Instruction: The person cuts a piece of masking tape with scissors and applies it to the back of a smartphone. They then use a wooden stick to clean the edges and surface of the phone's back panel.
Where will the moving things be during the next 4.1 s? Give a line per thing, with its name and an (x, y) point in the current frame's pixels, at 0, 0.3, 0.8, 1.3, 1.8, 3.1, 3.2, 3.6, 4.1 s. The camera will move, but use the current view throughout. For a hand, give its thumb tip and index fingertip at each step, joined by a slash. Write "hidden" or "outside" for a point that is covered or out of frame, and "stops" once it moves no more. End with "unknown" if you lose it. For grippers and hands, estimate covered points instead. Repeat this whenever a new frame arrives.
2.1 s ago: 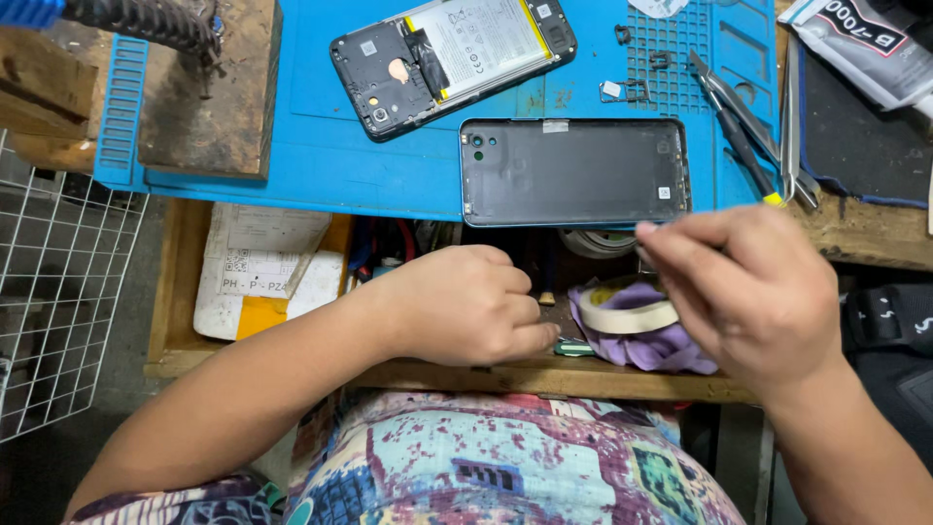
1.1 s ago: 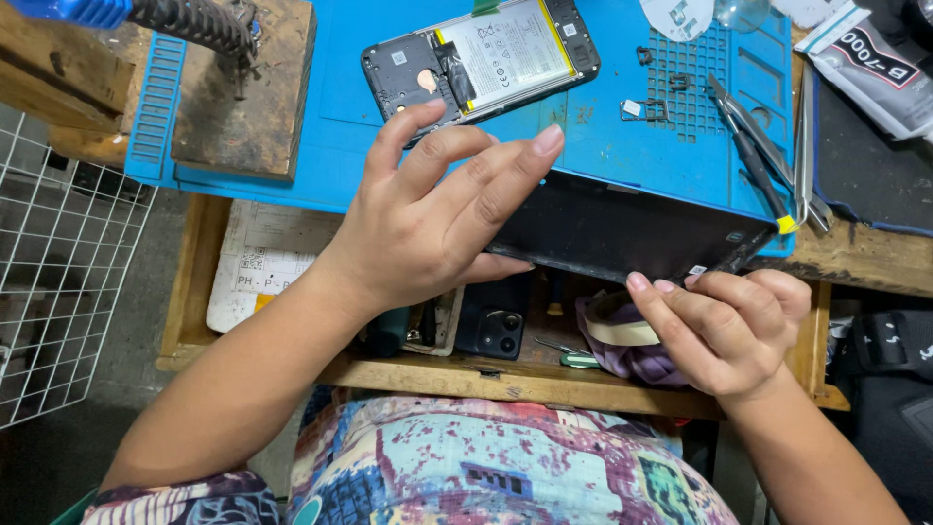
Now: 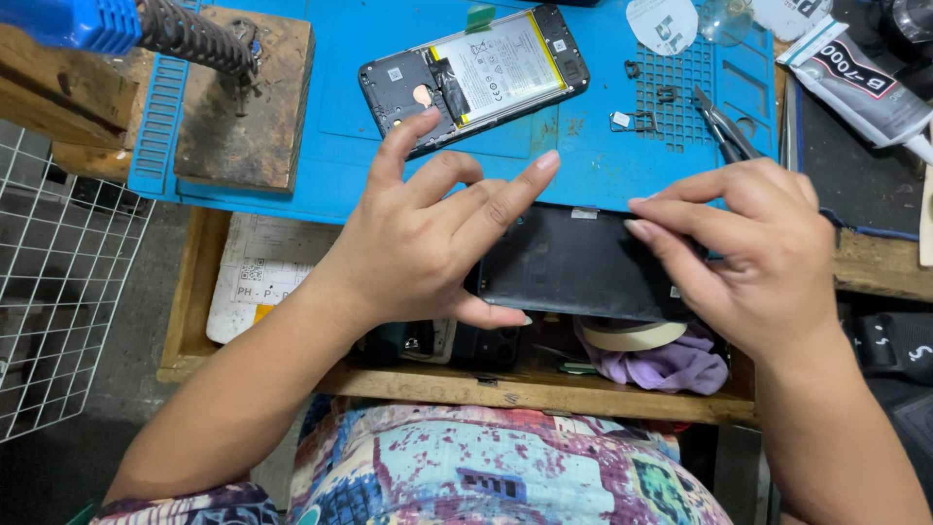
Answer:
black phone back cover with blue rim: (586, 264) (583, 259) (595, 262) (587, 261) (588, 214) (583, 193) (587, 197) stops
opened smartphone with exposed battery: (474, 80) (474, 80) (474, 80) (474, 80) (474, 80) (474, 80) (474, 80) (456, 76) (450, 77)
left hand: (526, 324)/(546, 162) (528, 315)/(545, 162) (525, 235)/(581, 230) (522, 251)/(565, 211) (517, 272)/(518, 149) (523, 258)/(509, 139) (526, 263)/(503, 156) (531, 267)/(501, 174) (535, 270)/(496, 181)
right hand: (644, 228)/(646, 212) (589, 210)/(594, 192) (626, 242)/(636, 240) (620, 233)/(634, 232) (600, 164)/(608, 165) (656, 172)/(648, 147) (626, 132)/(618, 112) (544, 123)/(482, 33) (535, 105)/(469, 37)

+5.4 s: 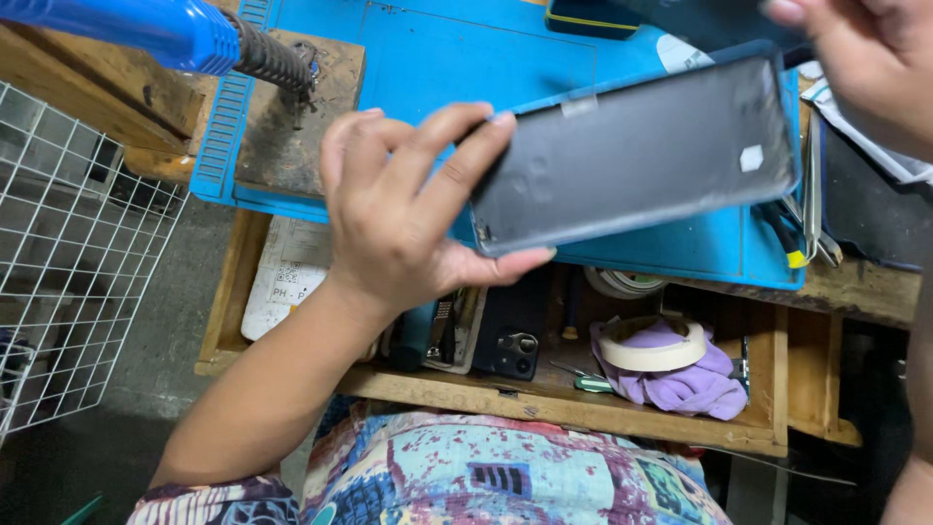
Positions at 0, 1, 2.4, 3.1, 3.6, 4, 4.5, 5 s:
black phone back cover with blue rim: (634, 153) (647, 306) (583, 121) (555, 83) (570, 85) (578, 83) stops
opened smartphone with exposed battery: (707, 17) (540, 124) (550, 189) stops
left hand: (547, 251)/(500, 123) (596, 351)/(601, 246) (525, 204)/(468, 87) (513, 166)/(453, 58) (519, 166)/(465, 56) (522, 170)/(465, 60) stops
right hand: (767, 24)/(760, 31) (602, 154)/(576, 119) (724, 165)/(717, 147) (660, 163)/(651, 146) (707, 141)/(704, 134) (697, 168)/(685, 144) (711, 158)/(680, 131) (826, 195)/(843, 171)

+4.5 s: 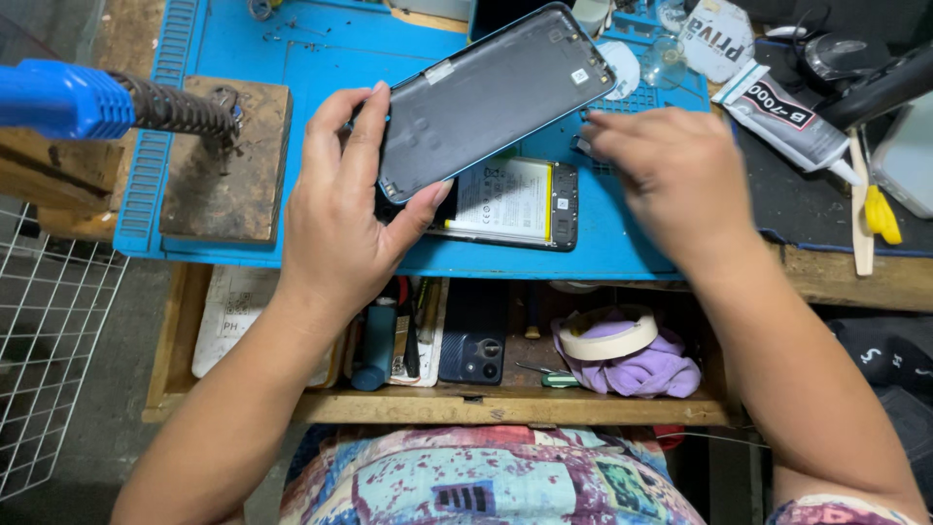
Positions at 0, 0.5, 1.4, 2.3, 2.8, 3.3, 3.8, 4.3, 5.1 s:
black phone back cover with blue rim: (488, 104) (488, 105) (494, 104) (492, 119) (492, 123) (511, 143) (516, 143) (555, 206) (541, 238)
bunch of tweezers and yellow-capped screwdriver: (696, 225) (696, 225) (768, 145) (748, 172) (748, 172) (748, 172) (748, 172) (748, 172) (751, 144)
roll of masking tape: (608, 331) (608, 331) (608, 331) (608, 331) (617, 324) (696, 321) (614, 319) stops
purple cloth: (631, 363) (631, 363) (631, 363) (623, 356) (622, 326) (696, 332) (652, 331) stops
left hand: (447, 186)/(375, 90) (445, 186)/(376, 93) (448, 186)/(377, 98) (452, 188)/(383, 104) (453, 191)/(388, 106) (461, 209)/(404, 115) (466, 211)/(404, 111) (504, 277)/(486, 162) (518, 306)/(485, 158)
right hand: (630, 157)/(597, 134) (742, 180)/(754, 156) (774, 166)/(779, 142) (630, 372)/(626, 314) (645, 357)/(636, 323) (727, 336)/(723, 308) (704, 303)/(712, 281) (821, 182)/(818, 169) (780, 190)/(782, 162)

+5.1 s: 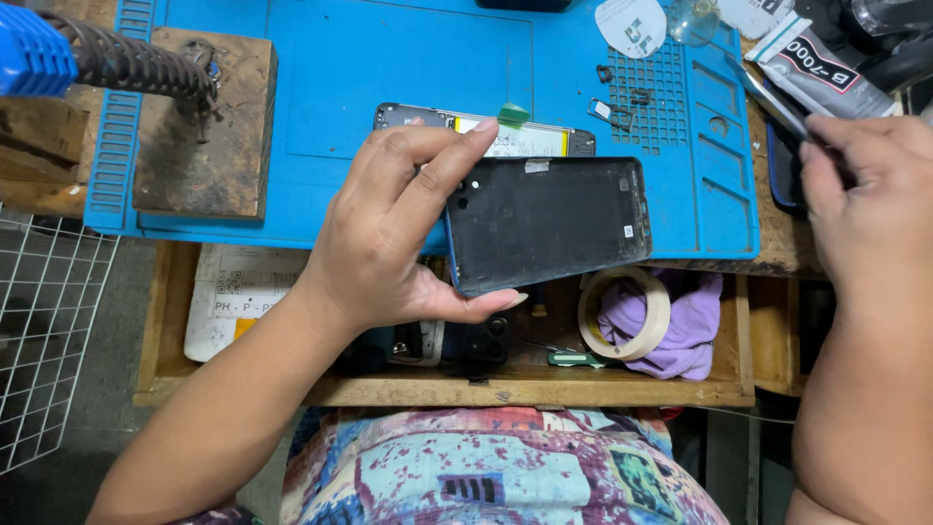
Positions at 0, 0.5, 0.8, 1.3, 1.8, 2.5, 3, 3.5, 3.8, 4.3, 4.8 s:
black phone back cover with blue rim: (547, 223) (553, 230) (549, 238) (553, 238) (558, 239) (569, 245) (563, 240) (567, 240) (561, 231) (549, 215) (564, 241)
bunch of tweezers and yellow-capped screwdriver: (787, 114) (795, 135) stops
cream wooden toothbrush: (908, 151) (908, 151) (908, 151) (919, 161) (837, 184) (719, 216) (733, 266) (705, 217) (703, 210) (735, 202) (733, 226)
left hand: (519, 296)/(484, 129) (533, 315)/(483, 131) (528, 335)/(483, 153) (528, 346)/(496, 173) (532, 348)/(482, 159) (560, 345)/(521, 168) (566, 333)/(506, 162) (567, 326)/(505, 153) (561, 317)/(500, 146) (536, 283)/(475, 131) (560, 333)/(506, 164)
right hand: (811, 166)/(817, 134) (872, 140)/(878, 118) (883, 138)/(890, 113) (873, 145)/(880, 114) (867, 164)/(862, 125) (742, 258)/(695, 208) (741, 288)/(698, 238) (716, 283)/(678, 217) (719, 255)/(679, 208) (742, 209)/(677, 180) (739, 256)/(689, 211)

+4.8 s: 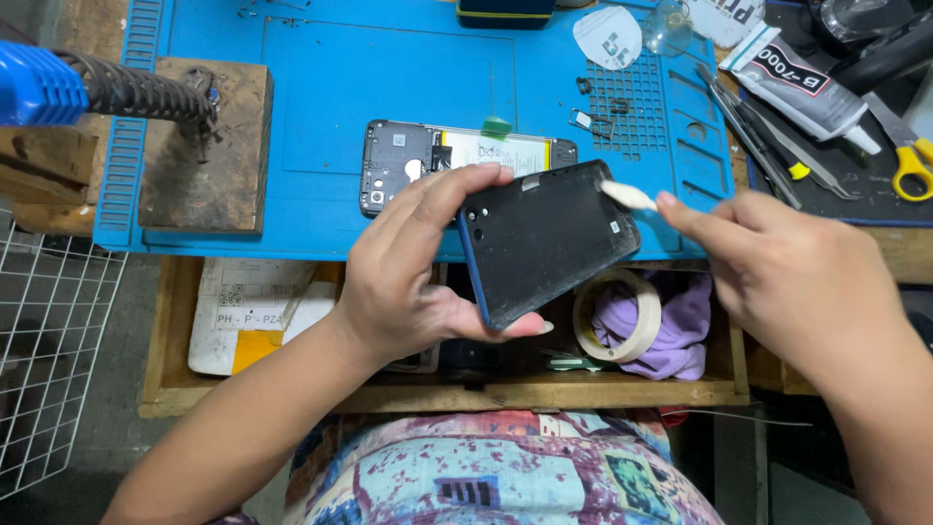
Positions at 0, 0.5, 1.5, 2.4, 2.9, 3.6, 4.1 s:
black phone back cover with blue rim: (548, 244) (568, 246) (552, 220) (553, 210) (549, 210) (550, 214) (544, 221)
cream wooden toothbrush: (682, 217) (705, 255) (672, 251) (657, 211) (575, 263) (587, 245) (628, 200)
left hand: (549, 332)/(490, 173) (544, 337)/(527, 226) (520, 307)/(499, 176) (523, 309)/(501, 179) (521, 303)/(494, 171) stops
right hand: (725, 255)/(674, 213) (751, 283)/(694, 242) (728, 260)/(662, 232) (656, 246)/(628, 219) (607, 290)/(566, 248) (624, 277)/(579, 233) (660, 220)/(616, 189)

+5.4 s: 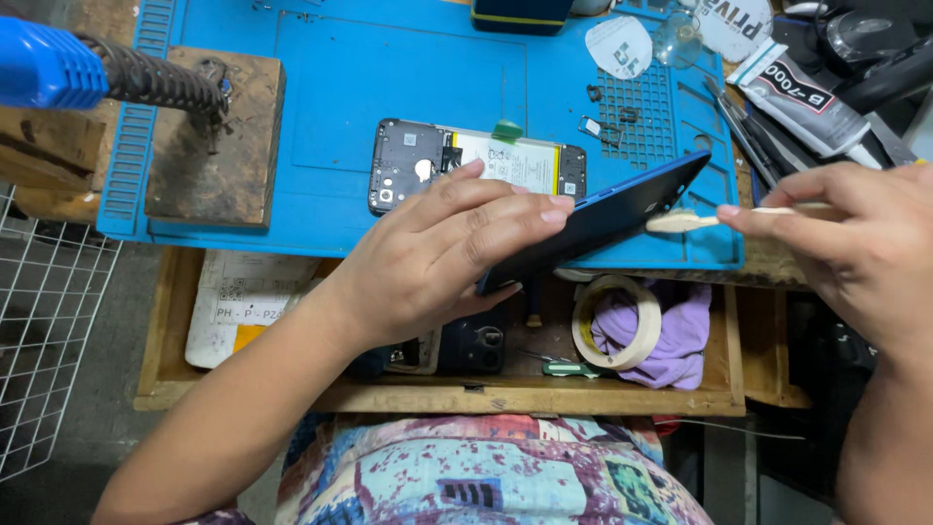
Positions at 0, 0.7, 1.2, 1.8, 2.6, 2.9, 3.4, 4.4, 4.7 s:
black phone back cover with blue rim: (598, 222) (571, 210) (569, 212) (567, 212) (567, 269) (558, 293) (555, 283) (578, 257) (578, 258)
cream wooden toothbrush: (741, 217) (643, 240) (603, 258) (579, 285) (633, 273) (587, 231) (620, 248) (649, 221) (693, 182)
left hand: (504, 290)/(552, 217) (504, 275)/(526, 188) (508, 278)/(516, 179) (505, 285)/(495, 152) (517, 345)/(476, 111) (503, 362)/(496, 138) (504, 342)/(489, 130) (522, 330)/(526, 172) (523, 329)/(522, 170)
right hand: (776, 232)/(729, 210) (664, 261)/(596, 249) (610, 275)/(547, 266) (603, 318)/(543, 274) (662, 288)/(621, 266) (613, 236)/(565, 227) (661, 298)/(609, 243) (691, 247)/(649, 219) (645, 211)/(648, 170)

